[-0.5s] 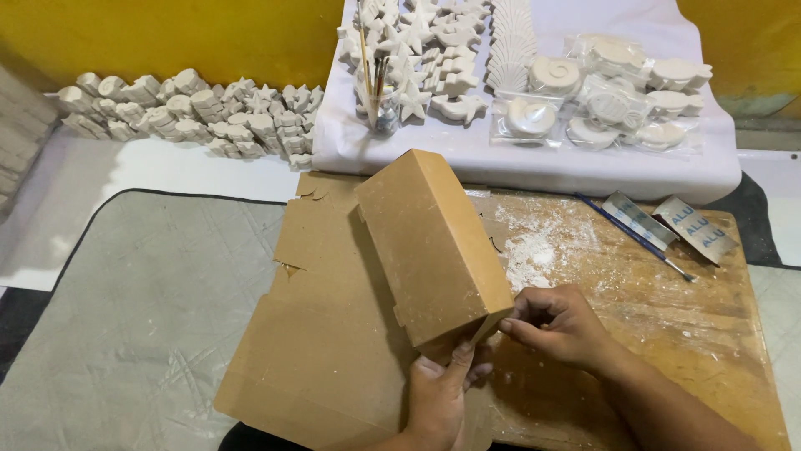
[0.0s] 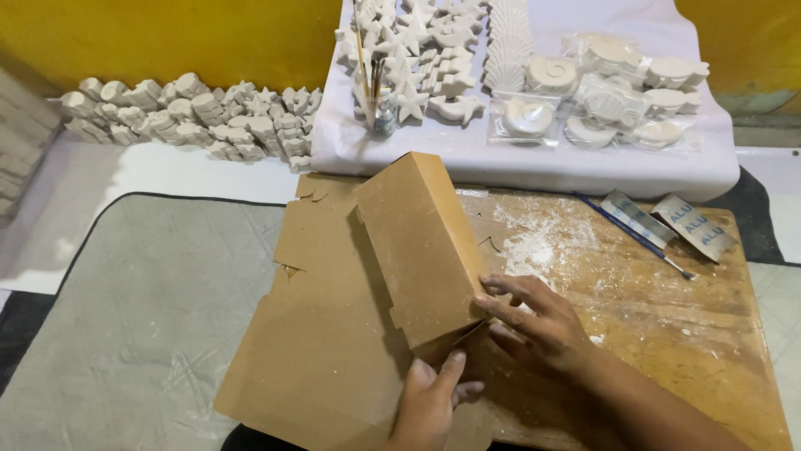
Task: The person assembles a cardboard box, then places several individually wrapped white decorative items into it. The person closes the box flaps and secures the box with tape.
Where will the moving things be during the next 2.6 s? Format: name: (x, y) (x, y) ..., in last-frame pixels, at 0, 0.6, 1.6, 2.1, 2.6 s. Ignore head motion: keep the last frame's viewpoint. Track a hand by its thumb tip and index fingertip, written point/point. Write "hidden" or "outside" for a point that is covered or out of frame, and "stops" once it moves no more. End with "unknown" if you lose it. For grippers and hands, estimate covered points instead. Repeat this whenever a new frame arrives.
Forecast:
brown cardboard box: (422, 253) (419, 250) (424, 251) (428, 252) (439, 262)
left hand: (457, 353)/(448, 360) (432, 379)/(406, 356) (457, 350)/(431, 287) (473, 369)/(473, 322) (448, 396)/(447, 328)
right hand: (487, 326)/(479, 301) (480, 325)/(477, 300) (496, 354)/(483, 282) (506, 307)/(492, 272) (510, 302)/(502, 307)

